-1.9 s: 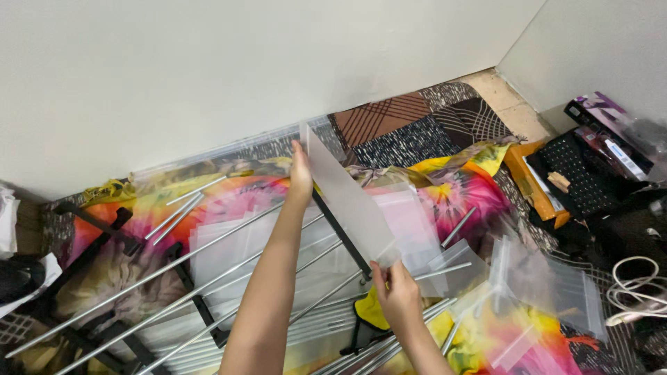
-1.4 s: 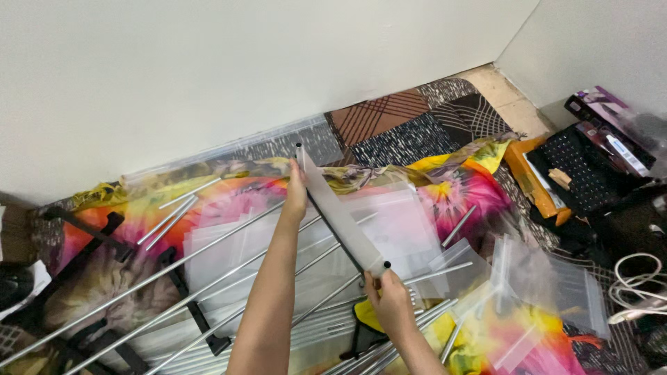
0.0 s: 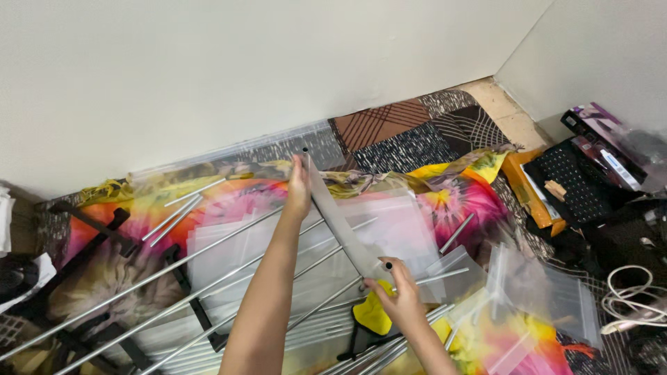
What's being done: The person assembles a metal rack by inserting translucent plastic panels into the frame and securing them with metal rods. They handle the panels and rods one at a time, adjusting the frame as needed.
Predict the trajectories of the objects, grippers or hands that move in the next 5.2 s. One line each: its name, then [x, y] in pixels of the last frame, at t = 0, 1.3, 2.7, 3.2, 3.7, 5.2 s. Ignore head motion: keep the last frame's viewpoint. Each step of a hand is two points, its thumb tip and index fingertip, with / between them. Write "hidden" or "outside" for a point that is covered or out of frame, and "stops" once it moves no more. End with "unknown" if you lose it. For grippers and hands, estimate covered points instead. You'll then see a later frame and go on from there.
translucent plastic panel: [342, 223] [342, 221] [346, 212] [344, 174] [349, 144] [428, 181]
metal rack frame with black ends: [194, 307] [197, 301] [201, 296] [205, 280] [241, 268] [292, 248]
left hand: [294, 159]/[302, 152] [297, 151]/[314, 152] [293, 185]/[288, 172] [230, 340]/[217, 318] [240, 343]/[241, 316] [272, 308]/[274, 301]
right hand: [369, 281]/[382, 262] [376, 282]/[380, 277] [369, 283]/[381, 279] [374, 238]/[382, 240] [366, 215]/[382, 207] [368, 273]/[365, 275]

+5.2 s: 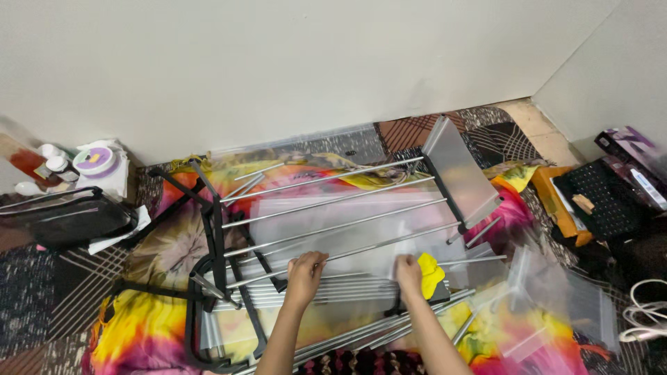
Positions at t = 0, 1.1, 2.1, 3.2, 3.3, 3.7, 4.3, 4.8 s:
metal rack frame with black ends: [338, 223] [335, 244] stops
translucent plastic panel: [401, 248] [392, 260] [364, 244] [298, 258] [300, 255] [287, 256] [296, 250] [317, 225]
yellow and black cloth mask: [429, 277] [429, 277] [429, 277] [365, 246] [295, 261] [325, 239] [254, 268] [410, 208]
left hand: [324, 262]/[326, 257] [314, 278]/[323, 266] [332, 275]/[347, 273] [268, 292]/[254, 268] [268, 291]/[255, 268] [264, 292]/[248, 269] [267, 291]/[253, 270] [291, 298]/[307, 274]
right hand: [400, 253]/[397, 257] [427, 255]/[412, 239] [412, 244]/[399, 243] [370, 262]/[366, 236] [316, 280]/[292, 255] [332, 253]/[321, 227] [267, 285]/[252, 265] [410, 215]/[417, 197]

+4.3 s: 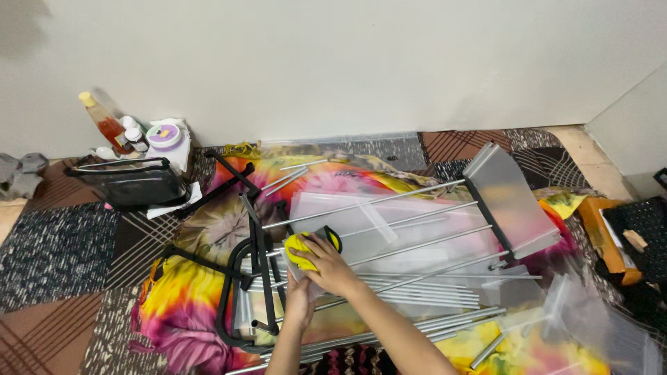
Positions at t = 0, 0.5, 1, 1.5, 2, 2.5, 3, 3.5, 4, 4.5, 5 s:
translucent plastic panel: [339, 242] [370, 218] [355, 239] [346, 243] [348, 244] [350, 237] [336, 241] [326, 248] [333, 246] [292, 254] [311, 301]
yellow and black cloth mask: [305, 249] [459, 218] [417, 225] [363, 233] [342, 220] [476, 261] [497, 326] stops
left hand: [308, 275]/[297, 254] [336, 283]/[355, 261] [319, 268]/[304, 263] [311, 265]/[308, 268] [312, 266]/[310, 271] [312, 263]/[310, 261] [305, 267]/[313, 265] [264, 273]/[267, 265] [273, 269]/[258, 247] [245, 233]/[258, 224] [313, 279]/[315, 244]
right hand: [310, 269]/[300, 247] [453, 226]/[462, 210] [412, 240]/[414, 214] [361, 255]/[351, 229] [358, 255]/[347, 231] [475, 293]/[485, 271] [414, 228]/[412, 219] [380, 242]/[379, 231] [395, 246]/[402, 229] [377, 276]/[359, 245] [336, 240]/[336, 229]

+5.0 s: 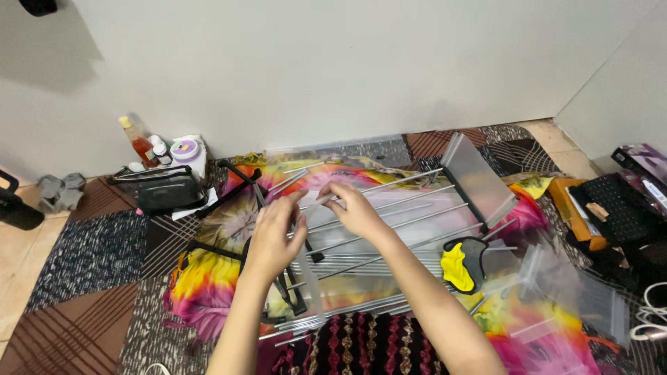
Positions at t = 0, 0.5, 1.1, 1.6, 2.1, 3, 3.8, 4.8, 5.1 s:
translucent plastic panel: [305, 245] [323, 201] [325, 203] [320, 213] [312, 215] [302, 209] [302, 216] [228, 206] [204, 188]
left hand: [304, 221]/[304, 194] [279, 233]/[275, 229] [283, 236]/[281, 236] [278, 236]/[280, 236] [276, 237]/[277, 238] [260, 240]/[261, 236] [244, 247]/[244, 234] [212, 256]/[213, 245] [190, 237]/[191, 225]
right hand: [325, 204]/[324, 195] [363, 185]/[361, 178] [376, 188]/[375, 183] [372, 193]/[371, 188] [363, 192]/[362, 186] [355, 195]/[359, 186] [358, 178]/[361, 169] [265, 172]/[252, 153] [255, 158]/[240, 140]

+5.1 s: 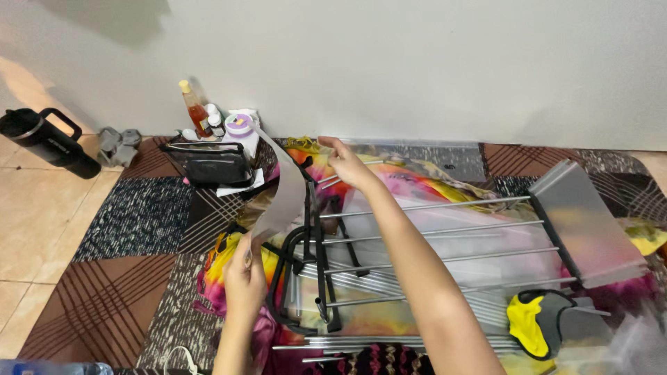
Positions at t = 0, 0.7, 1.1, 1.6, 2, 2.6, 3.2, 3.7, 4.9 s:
translucent plastic panel: [281, 193] [272, 209] [278, 208] [281, 208] [285, 213] [282, 217] [283, 215] [281, 218] [257, 195]
left hand: [259, 245]/[261, 231] [249, 262]/[250, 245] [257, 259]/[257, 244] [266, 261]/[263, 243] [269, 264]/[266, 244] [264, 266]/[260, 249] [268, 266]/[264, 248] [267, 266]/[263, 248] [229, 238]/[217, 229]
right hand: [332, 161]/[320, 138] [310, 172]/[306, 167] [312, 175]/[310, 171] [314, 174]/[311, 172] [320, 180]/[304, 163] [303, 156]/[299, 149] [306, 152]/[302, 159] [292, 156]/[297, 150] [314, 175]/[318, 171]

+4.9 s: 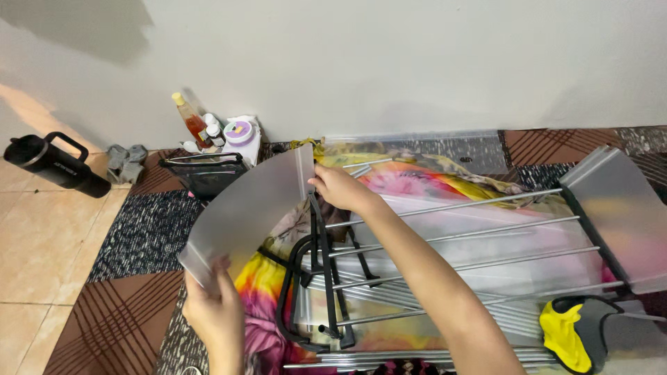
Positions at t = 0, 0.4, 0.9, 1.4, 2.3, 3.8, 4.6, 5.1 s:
metal rack frame with black ends: [459, 250] [459, 250] [459, 250] [459, 250] [459, 250] [448, 235] [441, 238] [441, 238]
translucent plastic panel: [247, 210] [250, 222] [288, 241] [327, 250] [319, 260] [252, 182] [251, 177] [258, 176]
left hand: [216, 264]/[202, 254] [236, 278]/[229, 269] [272, 292]/[279, 267] [326, 301]/[335, 281] [316, 313]/[318, 309] [320, 251]/[317, 243] [311, 225]/[306, 218] [310, 233]/[303, 220]
right hand: [310, 180]/[315, 175] [309, 184]/[307, 175] [330, 274]/[326, 275] [345, 288]/[327, 277] [333, 312]/[321, 292] [311, 207]/[305, 198] [310, 216]/[309, 210] [321, 241]/[313, 215]

